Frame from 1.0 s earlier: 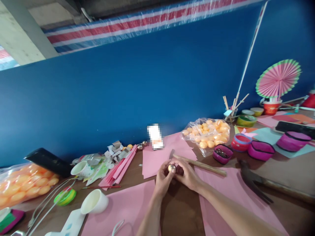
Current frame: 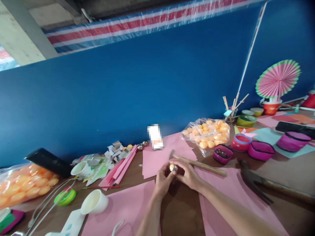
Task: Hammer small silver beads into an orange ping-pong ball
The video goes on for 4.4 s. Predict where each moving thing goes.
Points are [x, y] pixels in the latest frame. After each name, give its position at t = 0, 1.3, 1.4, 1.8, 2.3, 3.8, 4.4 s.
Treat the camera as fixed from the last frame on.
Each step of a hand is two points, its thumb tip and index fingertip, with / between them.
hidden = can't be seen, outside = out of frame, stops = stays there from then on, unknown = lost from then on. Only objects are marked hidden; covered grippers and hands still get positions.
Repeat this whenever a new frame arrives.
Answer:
orange ping-pong ball studded with silver beads: [173, 168] [163, 162] stops
left hand: [175, 171]/[172, 160] [164, 164]/[161, 157] [163, 164]/[160, 157] [165, 164]/[161, 158] stops
right hand: [175, 173]/[171, 163] [184, 161]/[187, 157] [184, 161]/[188, 159] stops

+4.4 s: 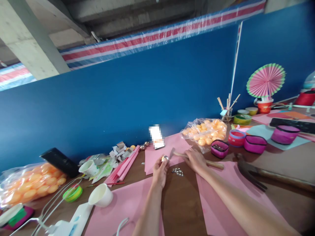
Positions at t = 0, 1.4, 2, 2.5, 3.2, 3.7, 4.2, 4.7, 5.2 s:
left hand: [166, 160]/[164, 155] [166, 160]/[164, 155] [162, 158]/[164, 157] [158, 159]/[163, 159] [154, 158]/[163, 159] [160, 158]/[162, 156] [165, 160]/[162, 156] [164, 159]/[161, 156] [159, 159]/[159, 158]

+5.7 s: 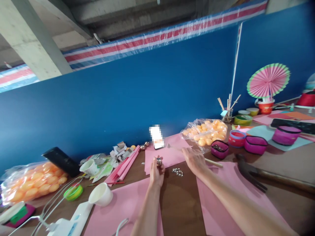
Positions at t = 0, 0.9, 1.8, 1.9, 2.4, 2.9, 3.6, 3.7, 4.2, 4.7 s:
small hammer with light wooden handle: [193, 155] [189, 151] [183, 156] [183, 155] [183, 157] stops
right hand: [185, 152]/[184, 153] [185, 152]/[181, 146] [183, 157]/[179, 154] [182, 157]/[179, 153] [181, 159]/[180, 157] [180, 160]/[179, 157] [180, 159]/[178, 156] stops

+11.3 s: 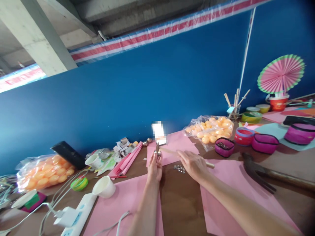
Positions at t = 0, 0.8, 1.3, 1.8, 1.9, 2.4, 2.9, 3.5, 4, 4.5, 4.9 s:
left hand: [156, 154]/[156, 151] [154, 154]/[155, 152] [155, 155]/[155, 152] [154, 154]/[154, 152] [154, 154]/[155, 152] [151, 154]/[156, 153] [151, 154]/[155, 150] [153, 154]/[156, 154] [155, 154]/[154, 150] [157, 154]/[155, 150] [162, 156]/[157, 151]

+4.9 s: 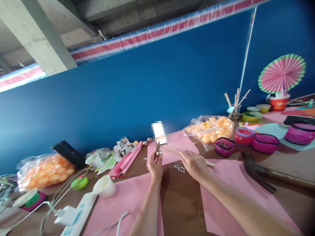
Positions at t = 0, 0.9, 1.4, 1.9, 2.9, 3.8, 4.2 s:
left hand: [162, 156]/[157, 151] [159, 154]/[154, 150] [157, 153]/[156, 151] [156, 154]/[157, 152] [157, 154]/[155, 150] [156, 154]/[156, 152] [154, 154]/[157, 152]

